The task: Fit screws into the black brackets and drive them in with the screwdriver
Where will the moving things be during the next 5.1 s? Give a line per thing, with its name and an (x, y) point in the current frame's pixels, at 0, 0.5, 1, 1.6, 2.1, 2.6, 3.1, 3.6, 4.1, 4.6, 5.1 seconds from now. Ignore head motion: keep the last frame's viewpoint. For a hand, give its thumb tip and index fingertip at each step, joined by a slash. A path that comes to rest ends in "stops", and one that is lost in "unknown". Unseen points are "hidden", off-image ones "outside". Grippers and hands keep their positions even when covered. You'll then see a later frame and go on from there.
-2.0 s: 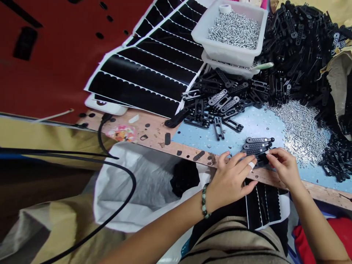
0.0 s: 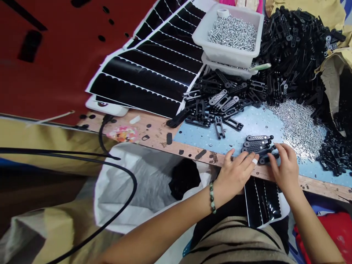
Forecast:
bunch of black brackets: (259, 147) (262, 146) (262, 146) (262, 146) (262, 146) (257, 148) (255, 147) (258, 146) (257, 147) (257, 147) (252, 143)
black sticker strip: hidden hidden hidden (285, 187) (244, 160) (243, 165) (242, 155) hidden hidden hidden hidden
left hand: (251, 167)/(260, 158) (253, 173)/(266, 164) (276, 195)/(285, 189) (292, 194)/(294, 195) (247, 164)/(256, 156) (238, 166)/(247, 157) (240, 160)/(247, 161) (241, 160)/(247, 149) (242, 159)/(249, 150) (246, 159)/(251, 148) (239, 149)/(252, 146)
right hand: (270, 157)/(271, 145) (302, 188)/(299, 183) (287, 192)/(286, 187) (283, 203)/(299, 185) (278, 166)/(283, 163) (254, 148)/(254, 149) (252, 148)/(254, 141) (260, 142)/(259, 143) (257, 140)/(256, 142) (257, 140)/(257, 141) (251, 147)/(245, 139)

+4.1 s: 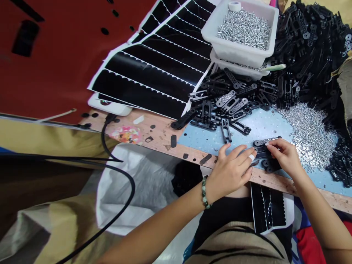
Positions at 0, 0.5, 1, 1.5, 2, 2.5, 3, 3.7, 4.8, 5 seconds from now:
left hand: (252, 166)/(259, 157) (255, 166)/(261, 154) (249, 156)/(262, 153) (240, 143)/(258, 140) (255, 156)/(260, 147) (253, 157)/(261, 146) (252, 157)/(261, 147) (257, 159)/(264, 147) (288, 219)/(294, 215) (289, 197)/(293, 171)
right hand: (267, 146)/(266, 147) (267, 146)/(267, 147) (262, 156)/(257, 147) (272, 165)/(270, 170) (269, 138)/(268, 141) (269, 137)/(268, 141) (268, 136)/(269, 141) (272, 137)/(277, 128) (299, 203)/(299, 199) (306, 205)/(306, 197)

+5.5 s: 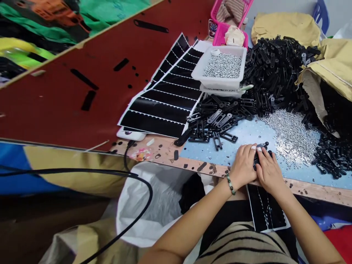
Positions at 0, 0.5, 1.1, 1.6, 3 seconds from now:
bunch of black brackets: (260, 154) (187, 201) hidden hidden hidden
black bracket: hidden hidden (244, 160) (246, 155) (264, 160)
left hand: (256, 164)/(259, 148) (191, 214)/(176, 186) (244, 164)/(247, 154) (252, 157)/(252, 154) (266, 166)/(268, 167)
right hand: (257, 165)/(255, 150) (246, 158)/(243, 152) (257, 159)/(252, 152) (333, 111)/(339, 110) (275, 159)/(276, 152)

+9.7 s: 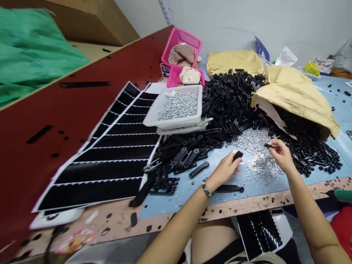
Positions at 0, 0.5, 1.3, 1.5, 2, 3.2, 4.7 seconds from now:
black bracket: (237, 156) (237, 159) (239, 165) (240, 166) (234, 184) (230, 182) (230, 182)
black bracket: hidden hidden hidden hidden hidden (242, 153) (234, 170)
left hand: (240, 159)/(241, 160) (242, 162)/(242, 158) (239, 167)/(243, 165) (240, 167)/(244, 165) (232, 185)/(237, 180) (246, 157)/(244, 155) (237, 168)/(237, 171)
right hand: (270, 148)/(267, 145) (248, 159)/(243, 157) (246, 169)/(245, 170) (246, 170)/(245, 170) (239, 137)/(238, 126) (251, 153)/(244, 151) (243, 148)/(243, 144)

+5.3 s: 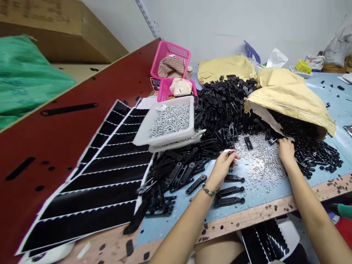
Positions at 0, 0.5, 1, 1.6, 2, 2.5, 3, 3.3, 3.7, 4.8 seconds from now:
black bracket: (230, 154) (235, 161) (223, 158) (240, 170) (235, 179) (235, 177) (235, 177) (238, 179) stops
left hand: (235, 153)/(236, 152) (240, 164)/(241, 158) (230, 158)/(230, 159) (239, 169)/(242, 169) (233, 179)/(238, 177) (235, 178)/(236, 178) (235, 178)/(238, 177) (236, 180)/(239, 175) (232, 183)/(235, 175) (240, 163)/(239, 161)
right hand: (280, 142)/(276, 143) (241, 161)/(241, 161) (245, 161)/(244, 163) (247, 171)/(245, 171) (250, 151)/(252, 145) (240, 178)/(240, 176) (239, 177)/(240, 178) (245, 183)/(244, 180) (250, 191)/(248, 188) (287, 144)/(284, 144)

